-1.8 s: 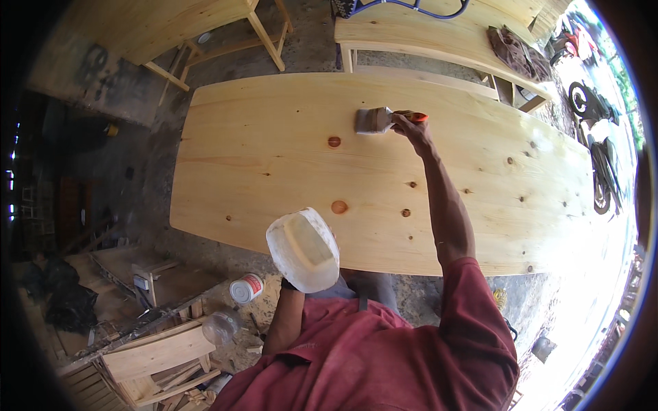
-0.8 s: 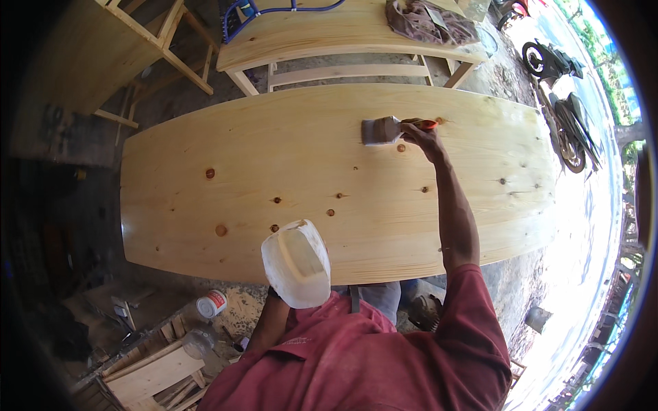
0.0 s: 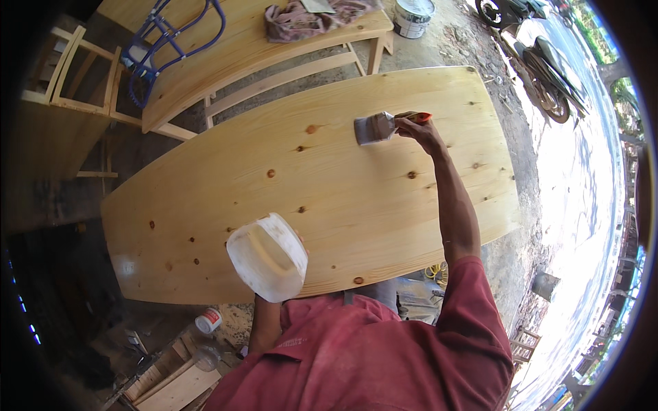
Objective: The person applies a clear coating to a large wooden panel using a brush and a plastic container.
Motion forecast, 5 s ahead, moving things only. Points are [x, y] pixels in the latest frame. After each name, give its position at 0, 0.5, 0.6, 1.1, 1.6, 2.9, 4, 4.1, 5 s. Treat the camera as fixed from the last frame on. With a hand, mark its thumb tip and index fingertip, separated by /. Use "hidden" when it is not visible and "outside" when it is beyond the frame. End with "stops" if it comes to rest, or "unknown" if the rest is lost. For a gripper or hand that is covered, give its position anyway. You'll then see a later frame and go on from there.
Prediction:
paintbrush with orange-tipped handle: [385, 124] [464, 114] [475, 112] [515, 109] [434, 113] [494, 105] [252, 356] [236, 351] [138, 355]
cut-open white plastic jug: [267, 257] [360, 236] [368, 231] [389, 230] [382, 235] [375, 245] [261, 295] [244, 304] [165, 313]
left hand: [246, 242]/[275, 225] [341, 217]/[371, 201] [352, 214]/[378, 198] [375, 214]/[393, 197] [363, 215]/[390, 202] [357, 225]/[379, 211] [227, 300]/[242, 277] [216, 310]/[227, 287] [156, 322]/[153, 306]
right hand: [399, 120]/[396, 120] [478, 111]/[473, 109] [488, 110]/[483, 108] [521, 107]/[517, 106] [447, 107]/[440, 107] [506, 101]/[502, 102] [262, 359]/[256, 354] [243, 356]/[242, 352] [147, 359]/[135, 357]

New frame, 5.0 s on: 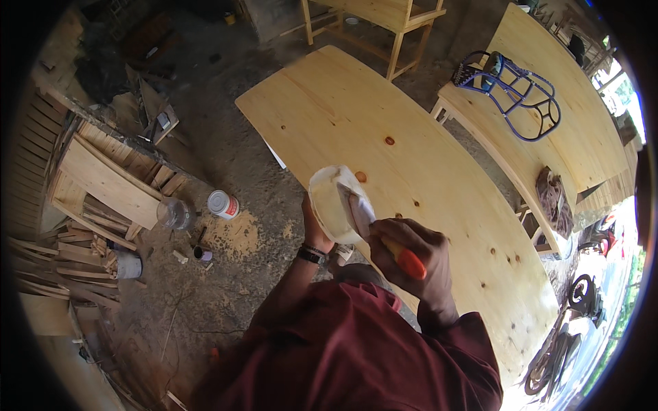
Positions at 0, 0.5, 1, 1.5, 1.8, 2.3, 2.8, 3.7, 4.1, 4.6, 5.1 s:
paintbrush with orange-tipped handle: [372, 228] [323, 138] [302, 94] [307, 92] [315, 92] [303, 67] [310, 76] [354, 109] [380, 132] [416, 166] [451, 205]
cut-open white plastic jug: [337, 204] [310, 140] [275, 119] [250, 123] [250, 126] [245, 125] [246, 120] [267, 138] [292, 165] [312, 190] [351, 216]
left hand: [310, 190]/[330, 180] [282, 135]/[301, 128] [260, 107]/[279, 106] [238, 113]/[256, 112] [239, 117]/[257, 115] [235, 115]/[252, 114] [233, 111]/[254, 109] [260, 122]/[282, 125] [284, 145]/[305, 151] [310, 170]/[331, 177] [350, 192]/[370, 205]
right hand: [375, 247]/[380, 228] [330, 162]/[332, 144] [316, 97]/[315, 94] [311, 94]/[316, 97] [319, 92]/[324, 95] [306, 66]/[308, 68] [315, 75]/[317, 78] [361, 111]/[362, 113] [389, 135]/[387, 136] [426, 171]/[423, 171] [461, 211]/[457, 208]

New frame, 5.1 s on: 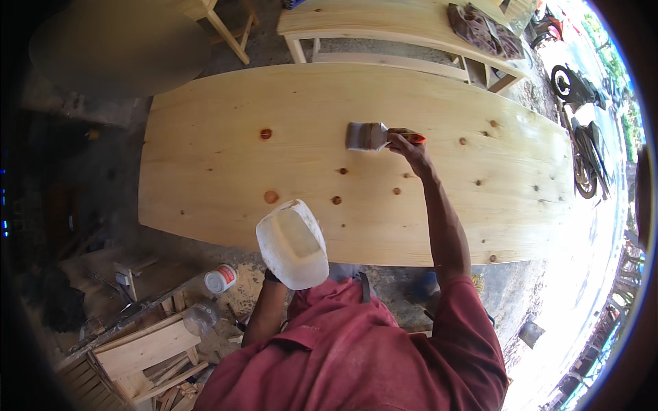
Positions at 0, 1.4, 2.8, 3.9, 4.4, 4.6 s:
paintbrush with orange-tipped handle: [378, 136] [540, 172] [591, 195] [405, 176] [195, 140] [162, 129]
cut-open white plastic jug: [292, 245] [516, 227] [542, 227] [342, 314] [251, 343] [222, 340]
left hand: [271, 225]/[299, 216] [513, 209]/[517, 202] [543, 210]/[540, 206] [310, 323]/[320, 299] [238, 352]/[231, 330] [209, 345]/[206, 323]
right hand: [394, 134]/[388, 133] [549, 173]/[542, 171] [595, 204]/[593, 200] [426, 167]/[424, 170] [203, 135]/[203, 135] [165, 126]/[165, 124]

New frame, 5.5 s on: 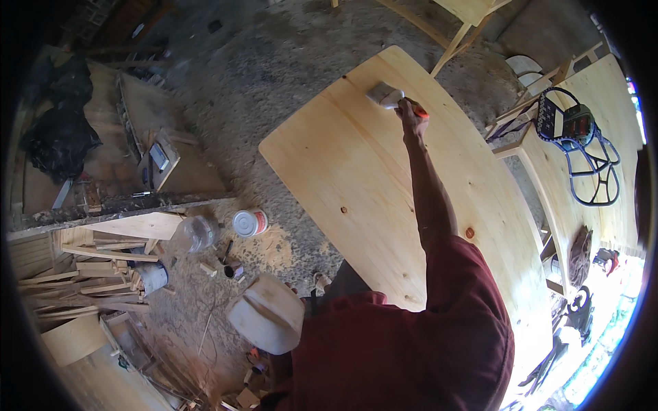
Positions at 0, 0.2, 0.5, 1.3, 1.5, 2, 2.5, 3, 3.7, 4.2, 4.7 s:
paintbrush with orange-tipped handle: [394, 100] [407, 113] [420, 132] [465, 162] [481, 188] [397, 250] [270, 251] [280, 237] [250, 239] [237, 266] [264, 308]
cut-open white plastic jug: [266, 313] [264, 312] [263, 309] hidden hidden hidden [282, 252] [290, 260] [275, 252] [270, 239] [281, 252]
right hand: [404, 101]/[401, 99] [417, 116]/[414, 114] [431, 137]/[428, 134] [476, 169]/[474, 163] [491, 200]/[490, 192] [407, 269]/[414, 262] [279, 246]/[282, 242] [272, 244]/[273, 238] [250, 251]/[248, 241] [244, 282]/[239, 274] [277, 327]/[268, 320]

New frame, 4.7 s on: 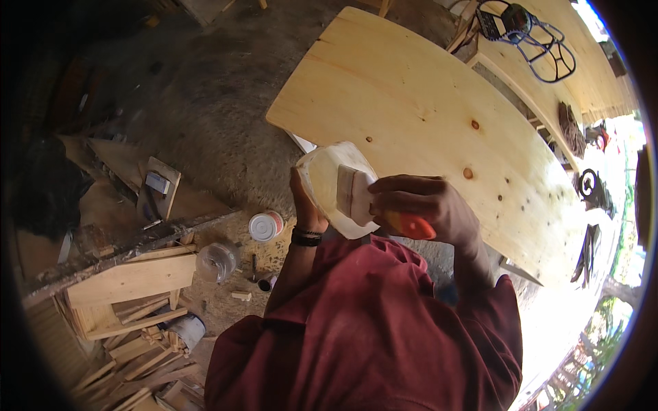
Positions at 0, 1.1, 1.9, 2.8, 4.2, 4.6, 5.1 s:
paintbrush with orange-tipped handle: [370, 201] [418, 166] [356, 99] [325, 58] [458, 136] [490, 160] [521, 187]
cut-open white plastic jug: [335, 188] [367, 179] [301, 160] [290, 157] [393, 204] [424, 213] [476, 220]
left hand: [292, 170]/[320, 157] [330, 158]/[353, 149] [271, 149]/[292, 139] [267, 146]/[284, 137] [381, 181]/[402, 184] [415, 188]/[431, 191] [471, 191]/[483, 200]
right hand: [390, 222]/[384, 207] [448, 157]/[439, 150] [369, 101]/[368, 102] [333, 57]/[332, 59] [470, 140]/[464, 139] [502, 163]/[495, 162] [529, 190]/[524, 188]

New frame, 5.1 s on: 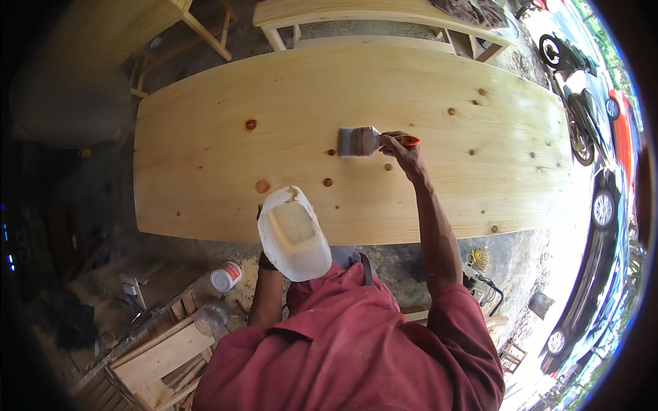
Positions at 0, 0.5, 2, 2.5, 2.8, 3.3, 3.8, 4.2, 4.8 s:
paintbrush with orange-tipped handle: [370, 141] [453, 146] [565, 162] [575, 164] [583, 163] [588, 199] [432, 288] [349, 369] [215, 290]
cut-open white plastic jug: [294, 233] [368, 222] [536, 196] [536, 198] [533, 200] [491, 213] [403, 253] [306, 280] [210, 292]
left hand: [265, 209]/[298, 203] [344, 187]/[375, 188] [536, 175]/[532, 172] [537, 177]/[531, 175] [533, 181]/[531, 176] [471, 199]/[484, 185] [362, 262]/[376, 232] [278, 304]/[283, 270] [206, 304]/[202, 279]
right hand: [385, 136]/[382, 137] [468, 144]/[461, 144] [572, 162]/[569, 160] [582, 164]/[579, 161] [587, 162]/[585, 160] [596, 208]/[598, 200] [435, 292]/[437, 285] [374, 368]/[365, 374] [225, 277]/[221, 273]

